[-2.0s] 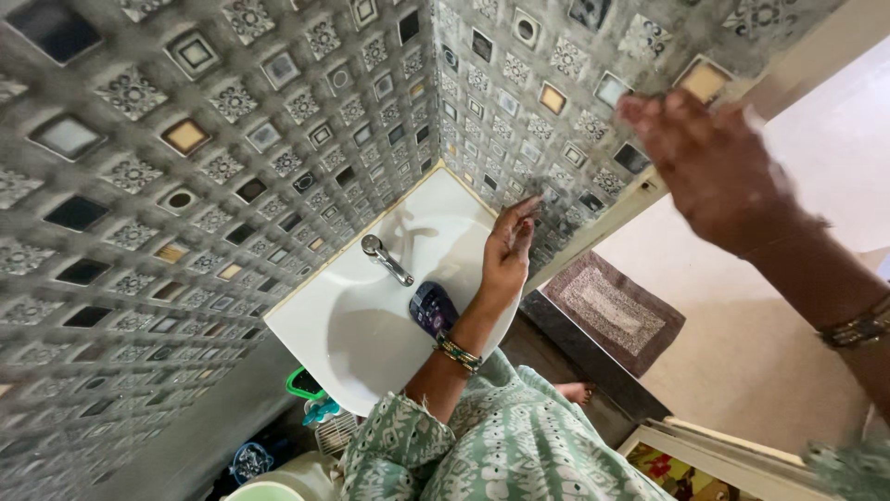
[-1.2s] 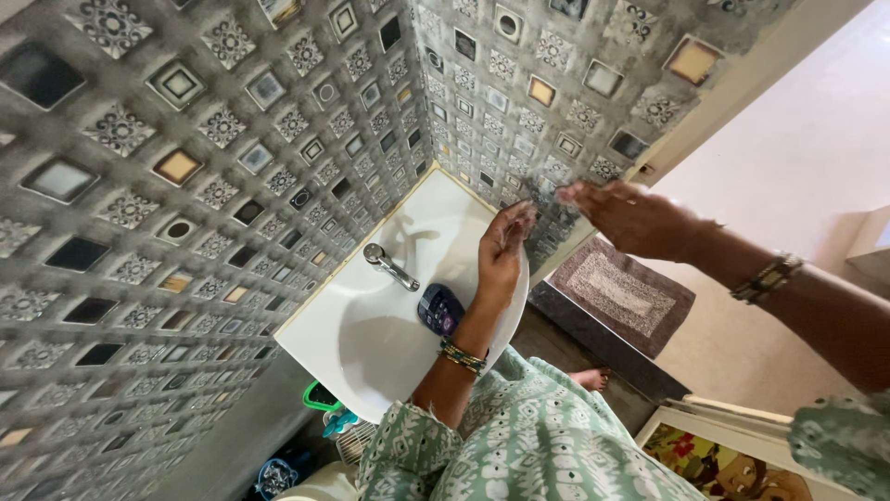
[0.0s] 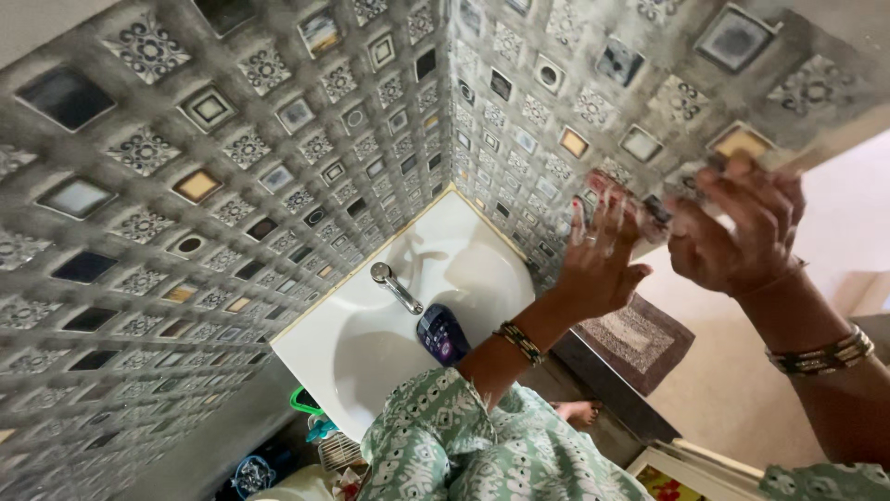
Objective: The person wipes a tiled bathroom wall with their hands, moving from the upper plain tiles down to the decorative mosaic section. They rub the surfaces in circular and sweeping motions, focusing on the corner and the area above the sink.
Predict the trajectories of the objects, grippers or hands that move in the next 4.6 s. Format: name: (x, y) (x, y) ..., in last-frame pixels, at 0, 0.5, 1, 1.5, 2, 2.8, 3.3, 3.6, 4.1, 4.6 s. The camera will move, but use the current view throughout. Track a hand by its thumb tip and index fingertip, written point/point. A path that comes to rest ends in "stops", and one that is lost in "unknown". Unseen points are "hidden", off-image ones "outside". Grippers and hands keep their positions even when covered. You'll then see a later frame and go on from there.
dark soapy scrub pad: (626, 203) (488, 88) (495, 126) outside (467, 118) outside (517, 28) outside outside outside
left hand: (651, 258)/(634, 199) (505, 114)/(471, 70) (509, 145)/(473, 103) outside (485, 133)/(453, 95) (655, 45)/outside (522, 34)/outside outside outside outside
right hand: (681, 211)/(673, 201) (669, 177)/(644, 172) (667, 175)/(643, 167) (663, 178)/(636, 173) (664, 180)/(639, 174) (702, 180)/(733, 174) (719, 215)/(787, 183) (721, 218)/(795, 178) (713, 223)/(793, 172) (723, 224)/(790, 176)

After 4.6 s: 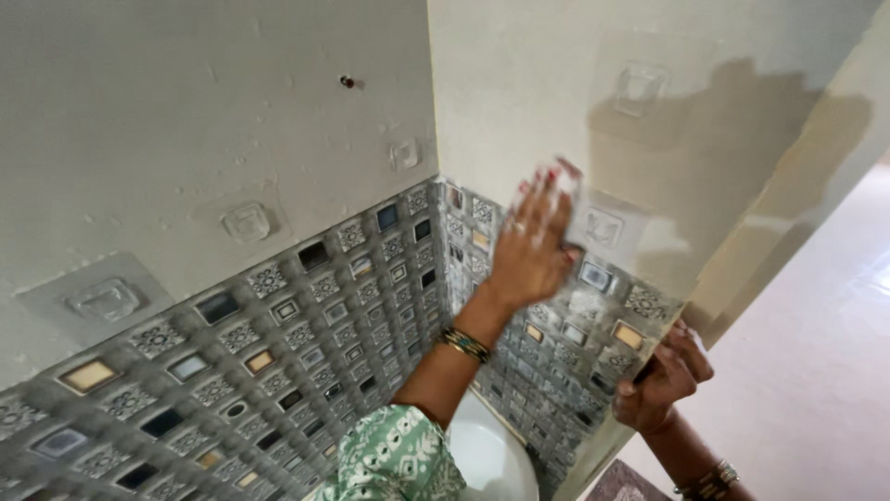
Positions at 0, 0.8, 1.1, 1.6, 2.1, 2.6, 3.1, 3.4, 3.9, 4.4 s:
dark soapy scrub pad: (563, 195) (618, 316) (633, 350) (656, 304) (484, 244) (612, 307) (458, 202) (465, 269) (492, 251) (485, 245)
left hand: (573, 250)/(558, 192) (743, 323)/(776, 261) (617, 383)/(645, 357) (665, 383)/(678, 334) (508, 264)/(479, 231) (622, 325)/(632, 305) (474, 231)/(450, 201) (482, 284)/(452, 257) (511, 269)/(484, 243) (503, 263)/(475, 229)
right hand: (631, 384)/(663, 349) (635, 401)/(668, 362) (614, 416)/(636, 384) (601, 396)/(624, 360) (612, 380)/(624, 364) (600, 392)/(589, 374) (596, 383)/(586, 373) (598, 388)/(590, 373) (593, 389)/(587, 378) (590, 388)/(583, 380)

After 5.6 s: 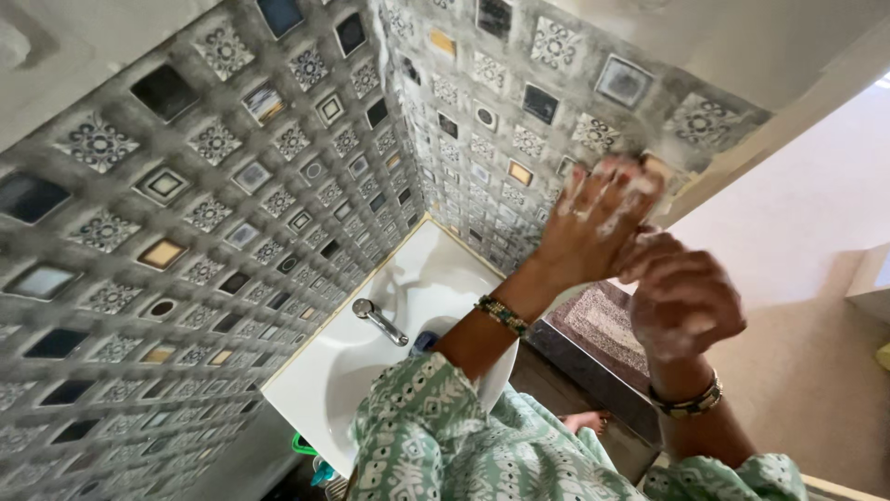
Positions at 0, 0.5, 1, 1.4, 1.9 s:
dark soapy scrub pad: (626, 181) (561, 189) (481, 150) (411, 62) (455, 179)
left hand: (648, 238)/(646, 193) (580, 219)/(578, 187) (515, 172)/(475, 128) (449, 84)/(398, 48) (451, 166)/(412, 152)
right hand: (707, 323)/(654, 294) (577, 252)/(584, 244) (582, 245)/(589, 246) (586, 232)/(595, 238) (617, 238)/(615, 238)

